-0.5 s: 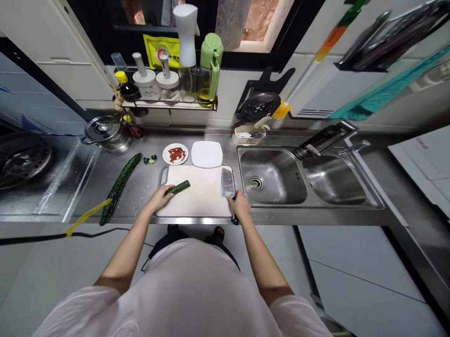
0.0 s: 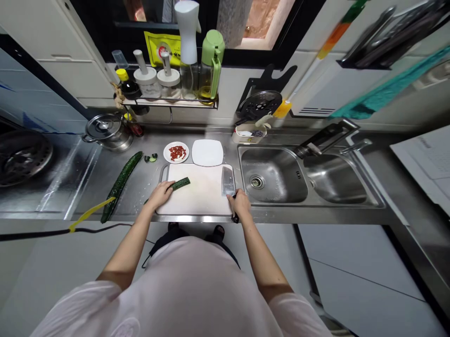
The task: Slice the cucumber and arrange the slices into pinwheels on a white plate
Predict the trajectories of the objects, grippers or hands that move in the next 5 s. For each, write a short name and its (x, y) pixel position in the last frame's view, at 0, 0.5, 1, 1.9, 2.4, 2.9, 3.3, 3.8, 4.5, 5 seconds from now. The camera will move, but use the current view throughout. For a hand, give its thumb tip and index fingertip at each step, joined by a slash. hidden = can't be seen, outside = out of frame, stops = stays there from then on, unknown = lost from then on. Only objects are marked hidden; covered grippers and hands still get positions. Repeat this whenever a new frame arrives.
black-handled cleaver: (229, 189) (229, 189) (225, 190) (207, 189) (197, 187) (194, 187) (193, 187) (195, 193) (193, 190) (192, 187)
left hand: (172, 188)/(175, 182) (174, 190)/(174, 180) (175, 192)/(175, 184) (181, 188)/(181, 182) (186, 184)/(189, 181) stops
right hand: (229, 195)/(235, 192) (230, 194)/(235, 193) (224, 193)/(225, 193) (210, 194)/(209, 193) (200, 193)/(200, 192) (197, 193)/(197, 192) (196, 194)/(195, 192) (199, 202)/(198, 199) (198, 198)/(196, 196) (196, 197)/(194, 194)

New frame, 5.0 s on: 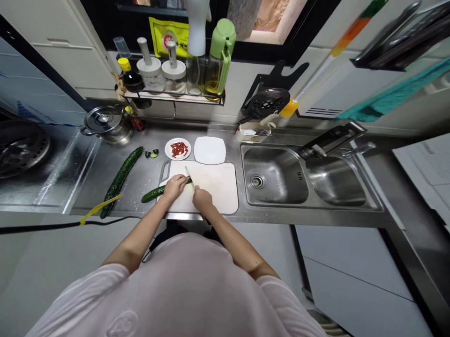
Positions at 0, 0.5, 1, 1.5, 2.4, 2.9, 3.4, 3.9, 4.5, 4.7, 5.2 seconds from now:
black-handled cleaver: (193, 185) (193, 185) (195, 190) (192, 184) (192, 184) (192, 184) (194, 190) (192, 184) (197, 195) (200, 199) (211, 194)
right hand: (198, 195)/(196, 192) (198, 195)/(195, 192) (200, 199)/(197, 196) (196, 193)/(194, 190) (196, 193)/(194, 190) (196, 192)/(193, 188) (199, 199)/(196, 196) (196, 194)/(194, 189) (202, 207)/(200, 203) (205, 210)/(203, 206) (214, 202)/(213, 201)

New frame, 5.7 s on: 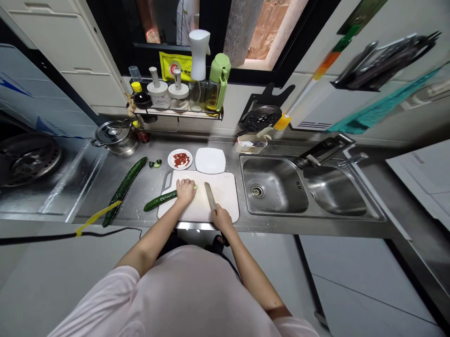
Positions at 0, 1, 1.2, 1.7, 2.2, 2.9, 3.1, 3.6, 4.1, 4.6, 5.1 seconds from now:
black-handled cleaver: (212, 202) (212, 202) (212, 202) (212, 201) (211, 202) (203, 197) (199, 196) (197, 196) stops
round cucumber slice: (195, 187) (179, 175) stops
left hand: (195, 188)/(195, 186) (178, 176)/(177, 173) (175, 175)/(175, 172) (174, 175)/(175, 173) (174, 178)/(175, 174) (189, 189)/(190, 188) stops
right hand: (215, 210)/(214, 210) (215, 209)/(214, 209) (215, 210)/(214, 209) (215, 210)/(214, 210) (215, 209)/(214, 209) (206, 205)/(205, 203) (202, 203)/(202, 202) (200, 204)/(199, 202) (199, 204)/(198, 203) stops

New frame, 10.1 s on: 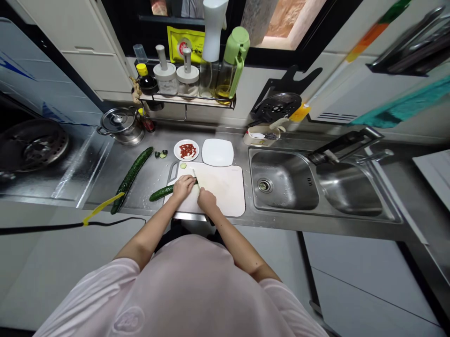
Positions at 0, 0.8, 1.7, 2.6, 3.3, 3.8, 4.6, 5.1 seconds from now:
black-handled cleaver: (199, 187) (200, 190) (200, 189) (203, 197) (205, 200) (214, 193) (219, 193) (223, 194)
round cucumber slice: hidden hidden hidden hidden hidden hidden (203, 182) (186, 167)
left hand: (194, 182)/(196, 181) (195, 182)/(197, 181) (194, 182)/(196, 181) (194, 182)/(196, 181) (194, 182)/(196, 180) (191, 177)/(192, 173) (203, 181)/(202, 179) (185, 168)/(184, 167)
right hand: (203, 196)/(201, 194) (205, 201)/(202, 198) (204, 199)/(202, 196) (207, 206)/(205, 205) (208, 208)/(207, 207) (221, 200)/(218, 196) (222, 201)/(223, 189) (229, 202)/(230, 193)

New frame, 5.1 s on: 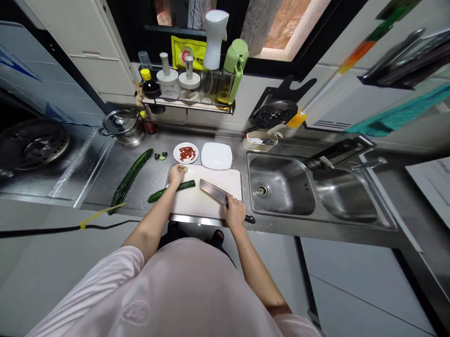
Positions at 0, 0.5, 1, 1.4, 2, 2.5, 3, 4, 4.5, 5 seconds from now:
black-handled cleaver: (221, 197) (220, 196) (220, 197) (219, 197) (220, 185) (203, 187) (200, 188) (202, 195) stops
left hand: (184, 170)/(184, 169) (183, 169)/(184, 167) (186, 169)/(184, 168) (186, 169)/(184, 167) (188, 182)/(189, 181) (192, 184)/(193, 182) stops
right hand: (226, 205)/(228, 196) (226, 206)/(227, 196) (225, 205)/(226, 196) (225, 205)/(225, 196) (220, 194)/(218, 195) (206, 195)/(206, 193) (202, 196)/(202, 194) (205, 204)/(204, 204) stops

